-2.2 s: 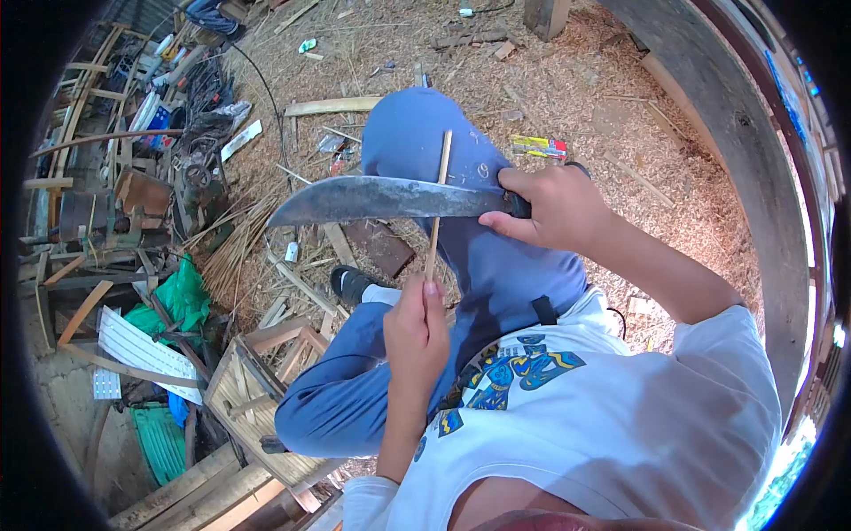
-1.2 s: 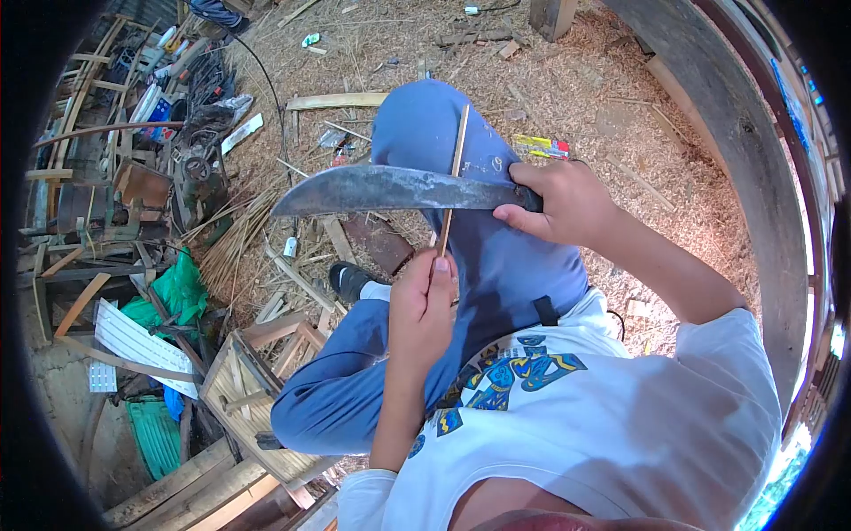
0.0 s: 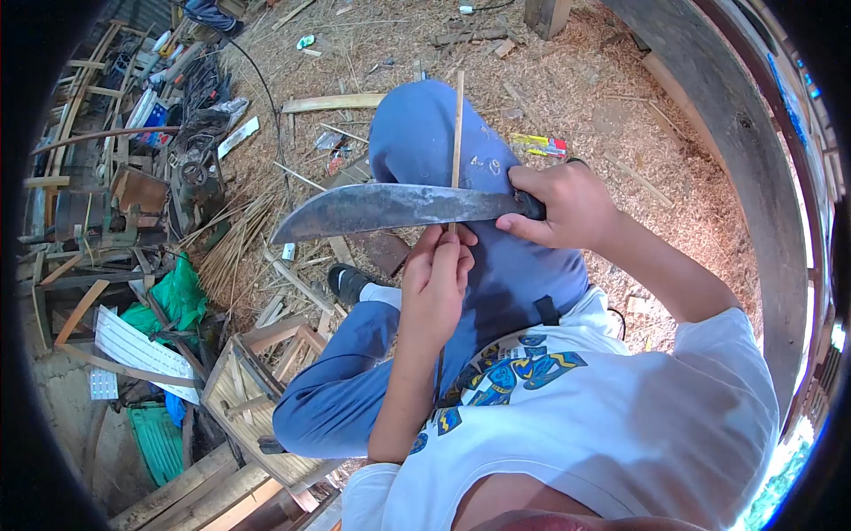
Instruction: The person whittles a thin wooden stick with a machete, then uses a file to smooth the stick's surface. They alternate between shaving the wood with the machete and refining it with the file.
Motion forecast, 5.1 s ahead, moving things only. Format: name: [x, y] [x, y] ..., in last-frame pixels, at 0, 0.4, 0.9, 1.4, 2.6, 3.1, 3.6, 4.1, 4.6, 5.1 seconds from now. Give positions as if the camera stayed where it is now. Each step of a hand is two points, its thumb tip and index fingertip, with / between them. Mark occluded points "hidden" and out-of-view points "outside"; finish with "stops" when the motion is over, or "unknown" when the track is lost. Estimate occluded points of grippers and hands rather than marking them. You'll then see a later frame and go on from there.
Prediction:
machete with black handle: [425, 204] [420, 202] [492, 124] [281, 222] [292, 218] [283, 224] [292, 216] [271, 227] [281, 246] [296, 255]
thin wooden stick: [453, 223] [445, 224] [339, 253] [241, 297] [240, 267] [221, 291] [231, 291] [279, 278] [281, 264] [289, 262]
left hand: [452, 233]/[470, 239] [445, 236]/[461, 243] [333, 249]/[353, 241] [229, 297]/[237, 284] [239, 284]/[242, 274] [154, 313]/[153, 288] [160, 313]/[160, 304] [247, 271]/[242, 268] [263, 263]/[257, 258] [269, 263]/[264, 259]
right hand: [501, 227]/[532, 198] [498, 225]/[529, 198] [512, 150]/[523, 182] [310, 296]/[325, 272] [329, 296]/[332, 275] [328, 300]/[330, 281] [332, 278]/[336, 266] [291, 237]/[307, 267] [311, 267]/[325, 276] [325, 276]/[336, 274]

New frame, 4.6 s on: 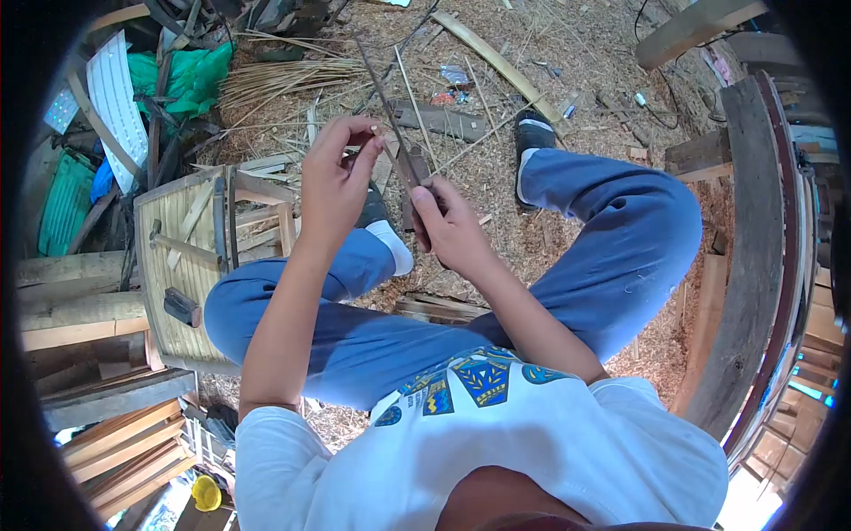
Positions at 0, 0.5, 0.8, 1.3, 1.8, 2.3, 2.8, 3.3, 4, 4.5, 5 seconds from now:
machete with black handle: [400, 139] [400, 159] [380, 167] [369, 157] [359, 153] [363, 158] [377, 165] [379, 158] [382, 160] [394, 168] [389, 165]
thin wooden stick: [394, 159] [402, 166] [423, 184] [415, 177] [412, 172] [418, 173] [424, 182] [433, 182] [426, 181] stops
left hand: [376, 140]/[374, 129] [381, 146]/[379, 137] [377, 177]/[382, 168] [374, 190]/[380, 179] [370, 202]/[377, 187] [368, 201]/[378, 188] [376, 207]/[387, 196] [395, 207]/[402, 199] [380, 198]/[386, 191] stops
right hand: [415, 190]/[413, 207] [414, 207]/[419, 212] [408, 216]/[411, 231] [410, 213]/[407, 229] [401, 210]/[405, 231] [405, 216]/[408, 236] [410, 218]/[408, 235] [421, 212]/[419, 233] [416, 210]/[409, 234] stops

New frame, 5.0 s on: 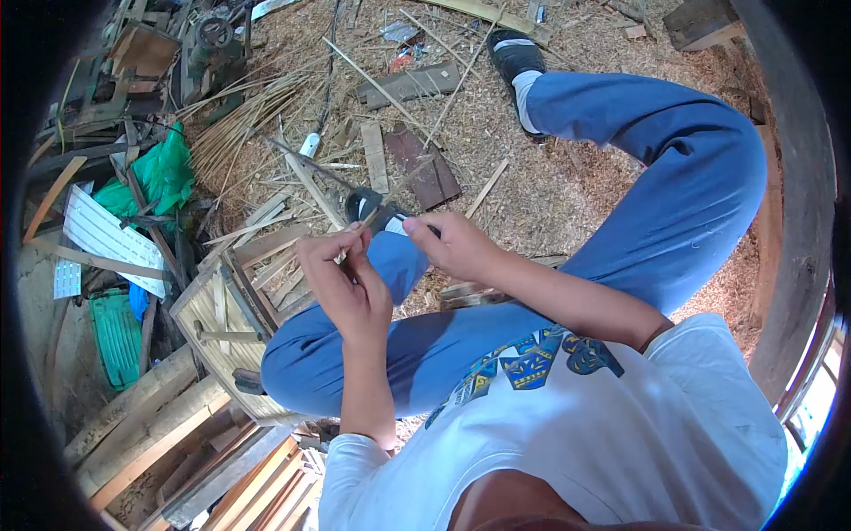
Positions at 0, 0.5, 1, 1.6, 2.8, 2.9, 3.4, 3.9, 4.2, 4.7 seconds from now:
machete with black handle: [354, 189] [379, 178] [398, 186] [421, 199] [452, 173] [433, 169] [411, 178] [386, 184] [377, 186] [371, 200]
thin wooden stick: [387, 200] [367, 206] [360, 204] [350, 210] [330, 227] [327, 223] [345, 220] [353, 211] [351, 214] [344, 222]
left hand: [354, 241]/[351, 237] [343, 233]/[337, 225] [322, 225]/[321, 219] [304, 228]/[302, 225] [275, 228]/[272, 224] [276, 228]/[272, 222] [296, 221]/[287, 220] [306, 215]/[299, 220] [313, 215]/[300, 218] [310, 218]/[293, 213]
right hand: [403, 227]/[413, 242] [410, 207]/[424, 228] [427, 206]/[443, 230] [438, 211]/[457, 224] [465, 182]/[479, 201] [451, 175]/[462, 215] [426, 186]/[439, 224] [410, 199]/[427, 237] [411, 203]/[427, 244] [404, 216]/[427, 256]

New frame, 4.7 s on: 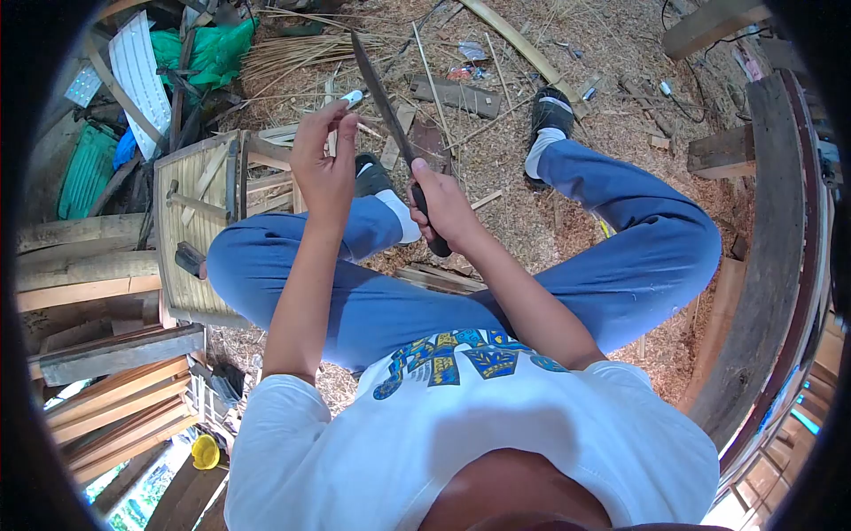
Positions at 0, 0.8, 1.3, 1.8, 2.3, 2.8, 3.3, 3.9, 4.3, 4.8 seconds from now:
machete with black handle: [400, 138] [373, 126] [374, 120] [395, 127] [409, 156] [423, 132] [430, 128] [411, 138] [398, 108] [381, 141]
thin wooden stick: [378, 135] [409, 137] [407, 135] [407, 134] [377, 137] [383, 113] [386, 117] [376, 111] [386, 123] [405, 150]
left hand: [355, 118]/[347, 107] [354, 128]/[348, 122] [353, 123]/[343, 119] [367, 114]/[356, 111] [341, 110]/[333, 108] [357, 79]/[351, 77] [348, 70]/[345, 68] [337, 69]/[336, 61] [353, 121]/[351, 115] [359, 145]/[356, 134]
right hand: [418, 161]/[416, 204] [398, 161]/[402, 202] [399, 155]/[410, 202] [410, 145]/[416, 193] [419, 162]/[424, 200] [425, 153]/[429, 173] [434, 163]/[436, 166] [426, 161]/[415, 194] [419, 146]/[408, 180] [401, 177]/[400, 199]

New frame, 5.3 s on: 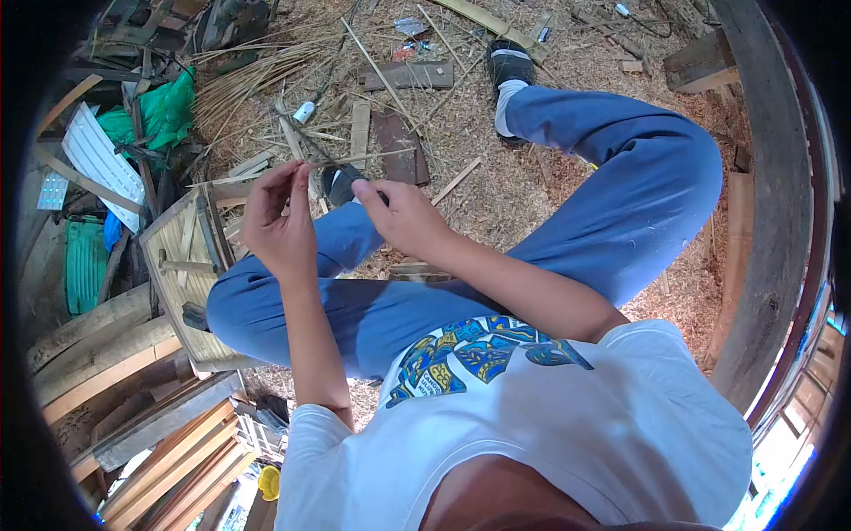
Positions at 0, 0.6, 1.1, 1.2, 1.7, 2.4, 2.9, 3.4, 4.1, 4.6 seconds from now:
machete with black handle: [332, 162] [324, 152] [319, 147] [316, 148] [344, 146] [330, 144] [354, 154] [357, 162] [374, 165] [358, 166]
thin wooden stick: [352, 158] [354, 153] [347, 150] [346, 150] [330, 150] [323, 151] [318, 156] [303, 156] [268, 165] [285, 156]
left hand: [302, 172]/[293, 164] [299, 157]/[288, 164] [295, 159]/[285, 171] [294, 158]/[283, 173] [297, 155]/[284, 167] [295, 152]/[284, 165] [279, 152]/[268, 166] [263, 154]/[255, 166] [244, 163]/[239, 175] [248, 149]/[243, 162]
right hand: [358, 187]/[368, 208] [356, 187]/[367, 203] [349, 177]/[358, 195] [347, 178]/[358, 193] [365, 172]/[377, 205] [360, 169]/[377, 202] [370, 170]/[388, 203] [373, 177]/[388, 202] [386, 177]/[402, 197] [378, 176]/[392, 193]

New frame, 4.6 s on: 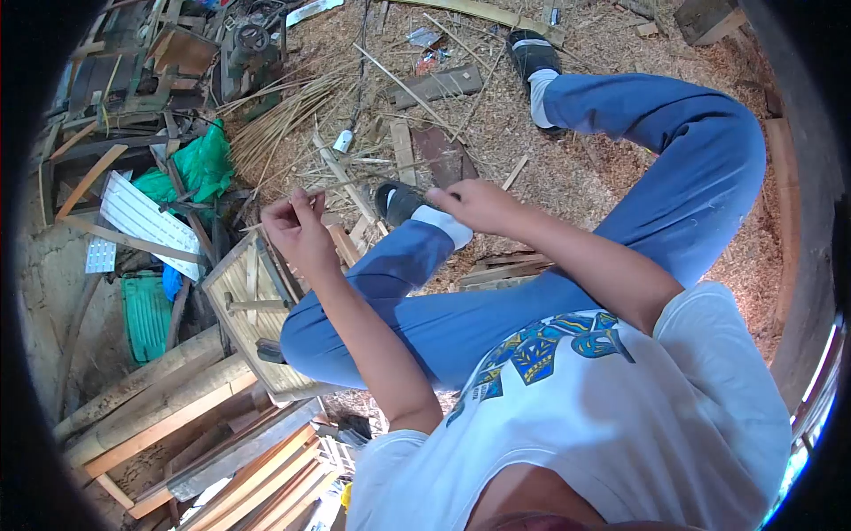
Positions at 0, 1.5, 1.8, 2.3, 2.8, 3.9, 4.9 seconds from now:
machete with black handle: [410, 187] [424, 181] [444, 177] [432, 155] [417, 169] [429, 180] [422, 178]
thin wooden stick: [335, 191] [350, 191] [357, 186] [343, 163] [340, 192] [342, 192] [351, 170]
left hand: [297, 192]/[294, 204] [299, 198]/[293, 207] [298, 188]/[293, 196] [272, 156]/[286, 153] [264, 180]/[285, 183] [267, 188]/[286, 187] [262, 182]/[288, 177]
right hand: [431, 195]/[448, 208] [435, 195]/[455, 211] [453, 186]/[475, 205] [450, 163]/[465, 192] [433, 177]/[448, 203] [440, 189]/[463, 212] [423, 184]/[446, 196]

